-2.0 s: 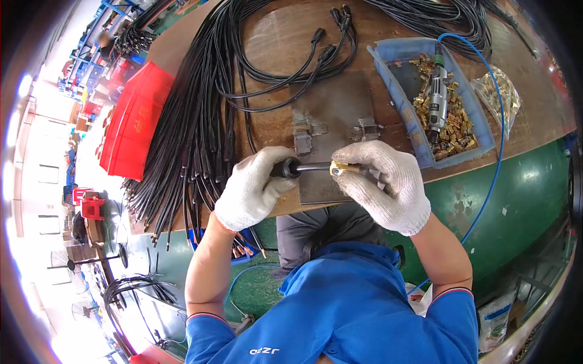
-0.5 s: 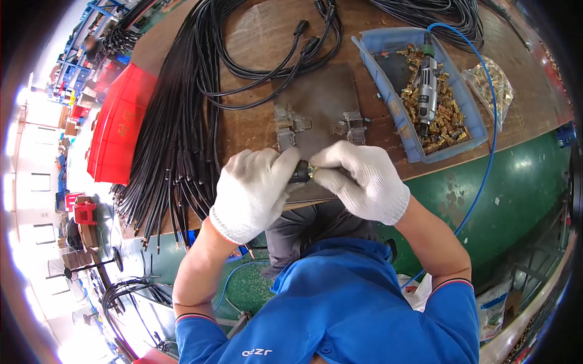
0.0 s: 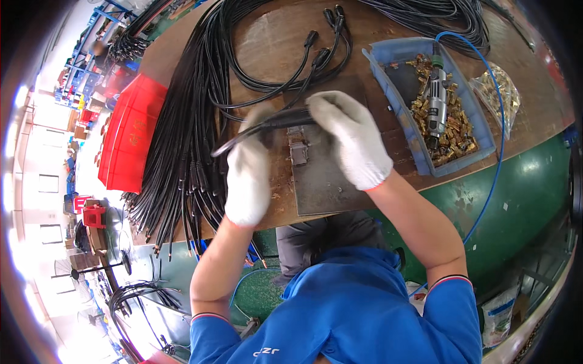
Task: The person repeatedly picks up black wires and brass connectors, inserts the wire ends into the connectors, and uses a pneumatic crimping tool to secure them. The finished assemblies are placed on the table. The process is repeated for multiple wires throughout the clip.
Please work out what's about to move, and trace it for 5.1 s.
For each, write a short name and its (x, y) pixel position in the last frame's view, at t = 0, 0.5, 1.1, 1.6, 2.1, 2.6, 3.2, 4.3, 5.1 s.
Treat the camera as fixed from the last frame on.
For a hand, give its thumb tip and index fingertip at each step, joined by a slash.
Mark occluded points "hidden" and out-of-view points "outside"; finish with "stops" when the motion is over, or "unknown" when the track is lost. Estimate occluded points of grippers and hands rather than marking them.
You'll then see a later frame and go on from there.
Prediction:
black cable with rubber plug sleeve: (293, 117) (297, 96) (291, 83) (282, 83) (264, 191) (314, 51) (308, 36) stops
black cable with rubber plug sleeve: hidden hidden hidden hidden hidden hidden hidden (253, 188) (281, 184)
left hand: (254, 131)/(265, 117) (285, 64)/(302, 91) (298, 80)/(306, 80) (287, 71)/(297, 72) (212, 158)/(269, 133) (220, 235)/(237, 225) (230, 230)/(212, 224) (215, 227)/(207, 216) (288, 200)/(292, 190)
right hand: (313, 104)/(304, 110) (312, 64)/(302, 78) (292, 69)/(281, 75) (288, 69)/(283, 74) (266, 217)/(262, 185) (291, 100)/(294, 78) (273, 98)/(283, 87) (239, 171)/(248, 161) (254, 131)/(256, 133)

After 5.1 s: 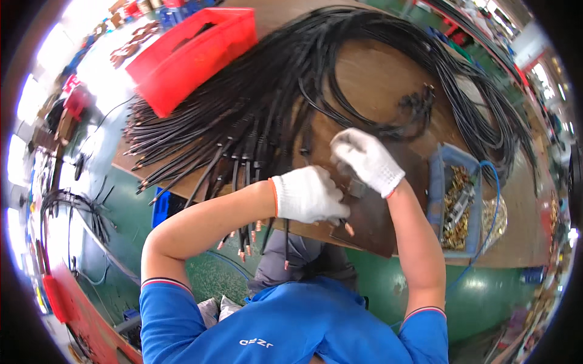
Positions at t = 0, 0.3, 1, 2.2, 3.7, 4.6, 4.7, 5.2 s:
black cable with rubber plug sleeve: (328, 202) (325, 190) (317, 175) (330, 174) (327, 176) (327, 172) stops
brass connector: hidden hidden hidden (389, 179) (360, 180) stops
left hand: (326, 218)/(335, 212) (334, 204)/(345, 194) (323, 189)/(334, 180) (337, 185)/(360, 173) (346, 184)/(352, 174) (344, 177)/(349, 169) stops
right hand: (336, 147)/(333, 148) (374, 192)/(376, 182) (451, 171)/(450, 167) (397, 184)/(393, 171) (366, 184)/(364, 177) (364, 184)/(372, 174) (353, 216)/(365, 195) (329, 252)/(330, 230)

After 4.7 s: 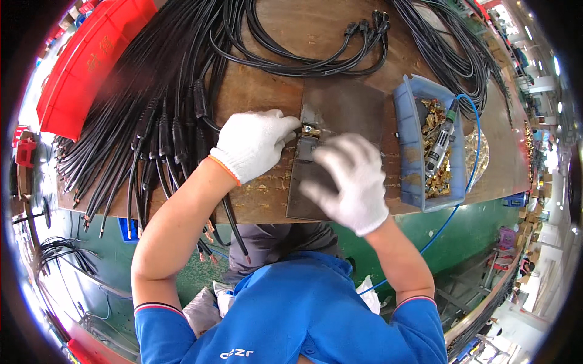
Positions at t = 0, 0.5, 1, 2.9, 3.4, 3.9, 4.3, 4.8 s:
silver pneumatic tool with blue hose: (441, 142) (441, 142) (441, 142) (354, 92) (353, 87) (447, 112) (449, 137) (439, 145)
left hand: (287, 134)/(292, 124) (285, 137)/(288, 126) (287, 138)/(291, 128) (283, 139)/(292, 129) (279, 138)/(292, 126) (288, 136)/(290, 124) (289, 137)/(289, 125) (302, 142)/(303, 127)
right hand: (309, 184)/(317, 157) (292, 230)/(286, 207) (325, 222)/(324, 195) (313, 120)/(314, 87) (302, 98)/(307, 81) (451, 73)/(462, 56) (446, 112)/(449, 112) (338, 132)/(336, 116)

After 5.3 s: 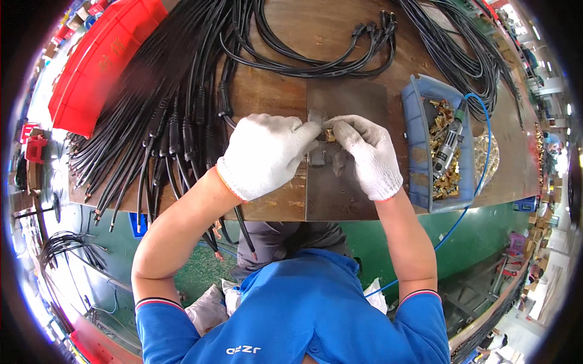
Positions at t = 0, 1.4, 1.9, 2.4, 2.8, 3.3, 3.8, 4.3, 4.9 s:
black cable with rubber plug sleeve: (282, 141) (299, 150) (291, 162) (298, 162) (307, 155) (322, 116) (322, 59) (328, 65) (303, 86)
brass connector: (330, 135) (333, 152) (320, 163) (317, 163) (318, 155) hidden hidden hidden hidden
left hand: (301, 150)/(311, 128) (280, 158)/(295, 132) (270, 169)/(284, 136) (286, 178)/(290, 143) (293, 168)/(304, 136) (307, 140)/(323, 105) (321, 8)/(335, 38) (334, 64)/(341, 72) (297, 55)/(300, 69)
right hand: (338, 124)/(326, 128) (339, 157)/(335, 144) (324, 174)/(327, 156) (324, 173)/(326, 160) (323, 164)/(326, 151) (330, 99)/(320, 104) (357, 41)/(334, 41) (340, 48)/(317, 57) (358, 63)/(340, 63)

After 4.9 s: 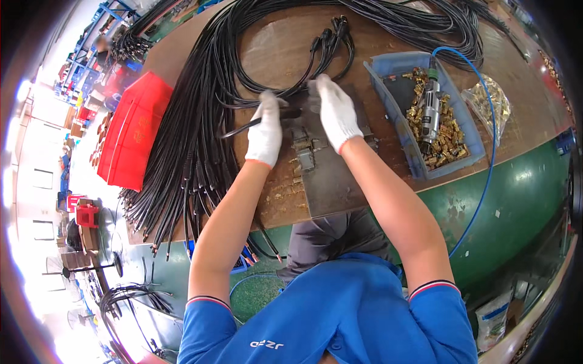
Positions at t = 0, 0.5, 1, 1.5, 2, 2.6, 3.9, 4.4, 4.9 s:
black cable with rubber plug sleeve: (286, 115) (267, 155) (302, 55) (302, 55) hidden hidden hidden hidden hidden
black cable with stripped copper end: hidden hidden hidden (244, 227) (238, 222) (241, 217) (279, 179) (280, 164) (288, 163)
left hand: (268, 94)/(281, 102) (249, 131)/(279, 128) (181, 174)/(197, 163) (194, 195)/(196, 186) (205, 195)/(207, 185) (260, 252)/(265, 245) (273, 190)/(277, 169) (271, 174)/(276, 161) (282, 175)/(292, 153)
right hand: (316, 78)/(309, 84) (269, 169)/(268, 144) (295, 142)/(293, 134) (247, 228)/(247, 221) (241, 223)/(250, 215) (219, 180)/(220, 168) (308, 179)/(312, 175) (416, 92)/(413, 80) (418, 93)/(414, 92)

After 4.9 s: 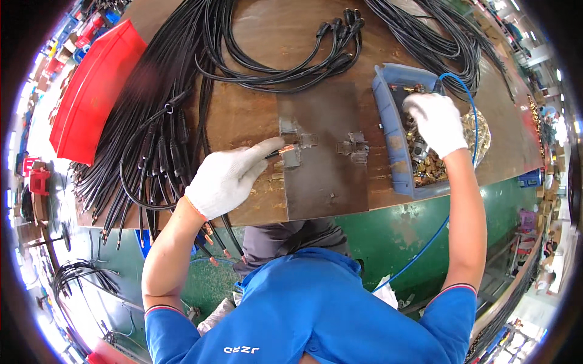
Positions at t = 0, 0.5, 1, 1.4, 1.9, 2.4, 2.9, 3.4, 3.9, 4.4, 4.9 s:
black cable with stripped copper end: (271, 154) (270, 149) (272, 151) (272, 151) (277, 152) (271, 152) (273, 144) (275, 143) stops
brass connector: hidden (317, 136) (305, 142) (305, 143) (304, 146) (290, 146) (287, 140) (290, 141) (289, 139) (297, 137) (297, 138)
silver pneumatic tool with blue hose: (423, 138) (423, 138) (423, 138) (423, 138) (423, 138) (423, 138) (423, 138) (423, 138) (423, 138) (437, 124) (448, 113)
left hand: (261, 166)/(276, 142) (259, 159)/(275, 137) (260, 159)/(276, 136) (261, 160)/(279, 137) (264, 163)/(283, 141) (270, 157)/(274, 144) (272, 146)/(273, 140) (275, 146)/(278, 138) stops
right hand: (416, 108)/(411, 105) (332, 138)/(321, 125) (317, 143)/(306, 133) (318, 143)/(306, 134) (317, 146)/(307, 138) (298, 149)/(293, 140) (297, 141)/(295, 130) (296, 137)/(298, 130) (296, 135)/(296, 128) (373, 110)/(381, 100) (438, 118)/(444, 112)

